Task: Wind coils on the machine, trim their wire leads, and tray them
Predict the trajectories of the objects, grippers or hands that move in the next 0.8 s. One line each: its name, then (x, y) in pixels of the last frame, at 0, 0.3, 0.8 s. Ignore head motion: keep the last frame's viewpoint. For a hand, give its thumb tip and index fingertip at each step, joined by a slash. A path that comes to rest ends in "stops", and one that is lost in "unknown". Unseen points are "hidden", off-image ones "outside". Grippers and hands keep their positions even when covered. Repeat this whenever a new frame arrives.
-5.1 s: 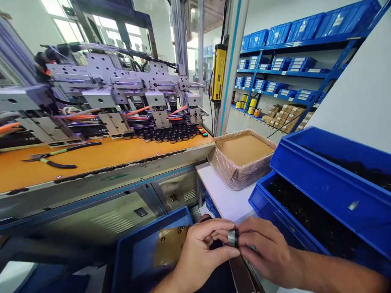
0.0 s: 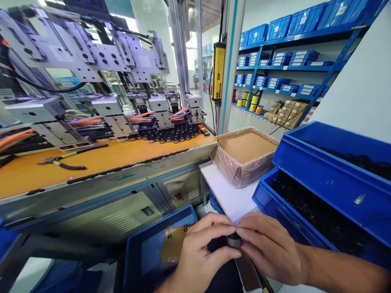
silver metal stator ring: (234, 242) (234, 238) (235, 233)
black plastic end cap: (234, 236) (234, 232) (235, 228)
left hand: (244, 257)/(241, 231) (244, 253)/(238, 230) (234, 241)/(235, 227)

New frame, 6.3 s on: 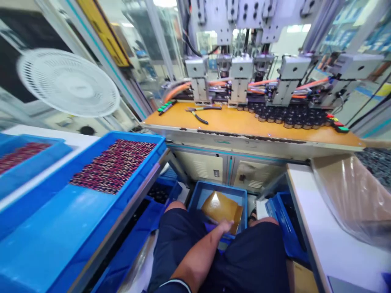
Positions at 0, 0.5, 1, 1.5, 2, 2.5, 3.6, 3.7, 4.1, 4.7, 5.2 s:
brown waxed paper sheet: (221, 210) (235, 222) stops
left hand: (238, 214)/(236, 211) (378, 212)/(370, 211) outside outside outside outside outside outside outside outside outside

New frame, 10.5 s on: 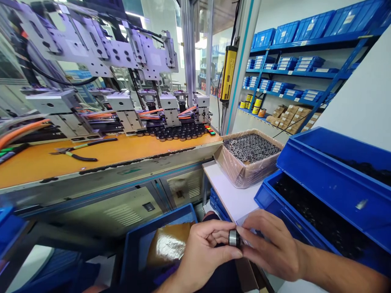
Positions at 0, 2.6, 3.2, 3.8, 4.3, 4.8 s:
silver metal stator ring: hidden hidden hidden (218, 211) (231, 230) (238, 231)
black plastic end cap: hidden hidden hidden (264, 193) (242, 228) (243, 232)
left hand: (247, 259)/(238, 229) (194, 138)/(192, 133) (252, 157)/(250, 153) (221, 221)/(222, 206) (238, 243)/(234, 221) (247, 253)/(241, 222)

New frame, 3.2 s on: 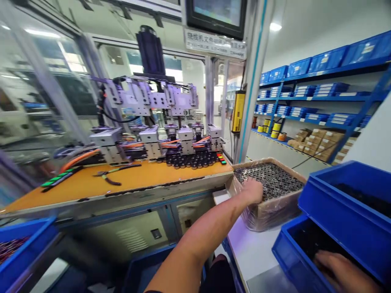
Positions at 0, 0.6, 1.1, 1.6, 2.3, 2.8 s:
silver metal stator ring: hidden (214, 269) outside outside outside outside
black plastic end cap: hidden (276, 252) outside outside outside outside
left hand: (266, 192)/(263, 186) (215, 287)/(219, 263) outside/(232, 292) outside outside outside
right hand: (317, 268)/(317, 272) (282, 254)/(276, 251) outside outside outside outside

